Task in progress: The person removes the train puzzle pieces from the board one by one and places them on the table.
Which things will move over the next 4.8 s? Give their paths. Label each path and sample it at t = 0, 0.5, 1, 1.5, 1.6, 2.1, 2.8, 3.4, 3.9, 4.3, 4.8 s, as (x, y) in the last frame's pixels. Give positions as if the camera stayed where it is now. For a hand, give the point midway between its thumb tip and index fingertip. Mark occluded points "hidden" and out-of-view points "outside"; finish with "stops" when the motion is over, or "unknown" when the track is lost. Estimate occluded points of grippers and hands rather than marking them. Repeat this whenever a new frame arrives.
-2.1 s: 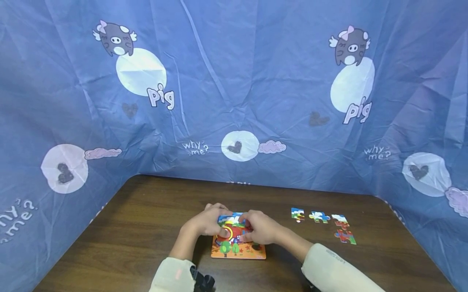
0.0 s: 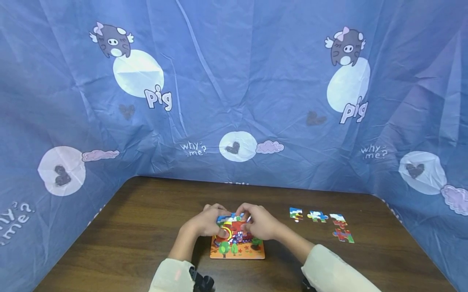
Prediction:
red train-body puzzle piece with blue wheel: (240, 229) (250, 226) (268, 226) (287, 226) (290, 226) (308, 228) (321, 231) (323, 230) (322, 233) stops
right hand: (238, 218) (248, 215) (266, 214) (283, 214) (286, 215) (302, 217) (316, 223) (317, 223) (317, 223) (311, 219) (290, 213)

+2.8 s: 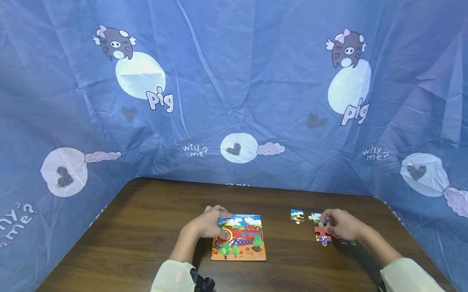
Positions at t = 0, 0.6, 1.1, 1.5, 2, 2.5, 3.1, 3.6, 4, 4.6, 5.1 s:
right hand: (317, 224) (318, 225) (318, 225) (312, 220) (291, 215) (265, 214) (244, 219) (233, 228) (228, 232) (230, 232) (231, 228)

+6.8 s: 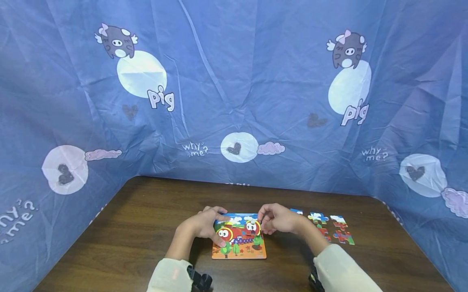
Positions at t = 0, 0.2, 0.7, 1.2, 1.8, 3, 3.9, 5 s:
train-face puzzle piece: (252, 227) (260, 227) (278, 226) (290, 229) (301, 232) (300, 236) hidden (302, 235)
right hand: (257, 220) (266, 219) (282, 219) (293, 222) (302, 224) (300, 224) (262, 234) (250, 240)

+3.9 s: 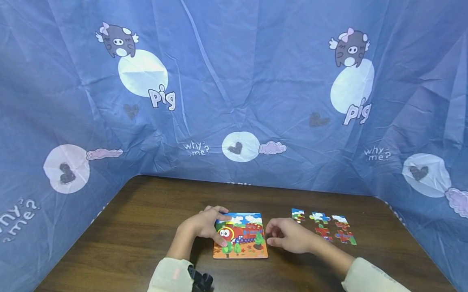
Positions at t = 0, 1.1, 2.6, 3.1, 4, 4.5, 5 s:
orange corner puzzle piece with tree: (258, 248) (258, 249) (258, 248) (258, 247) (258, 235) (270, 225) (293, 226)
right hand: (263, 233) (251, 240) (252, 240) (251, 238) (255, 223) (270, 213) (293, 215)

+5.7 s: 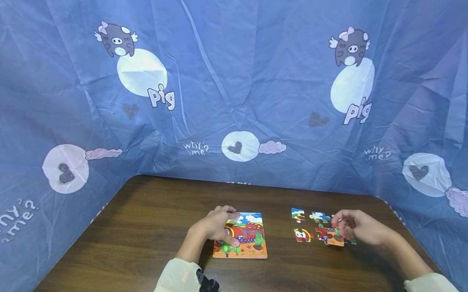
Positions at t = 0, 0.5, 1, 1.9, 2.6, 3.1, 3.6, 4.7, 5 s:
orange corner puzzle piece with tree: (335, 237) (352, 252) (355, 258) stops
right hand: (332, 226) (348, 240) (350, 244) (319, 227) (272, 221) (255, 227) (244, 239) stops

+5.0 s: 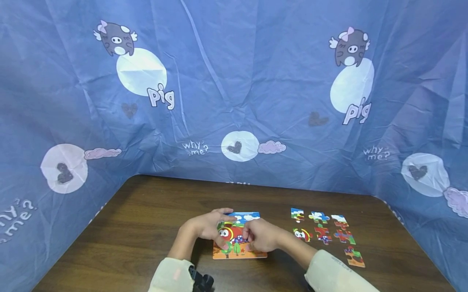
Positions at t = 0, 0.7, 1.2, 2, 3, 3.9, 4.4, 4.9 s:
orange edge puzzle piece with small tree and wheels: (239, 248) (239, 246) (246, 239) (273, 231) (318, 243) (328, 254) stops
right hand: (242, 240) (242, 237) (251, 229) (276, 222) (319, 233) (327, 244) stops

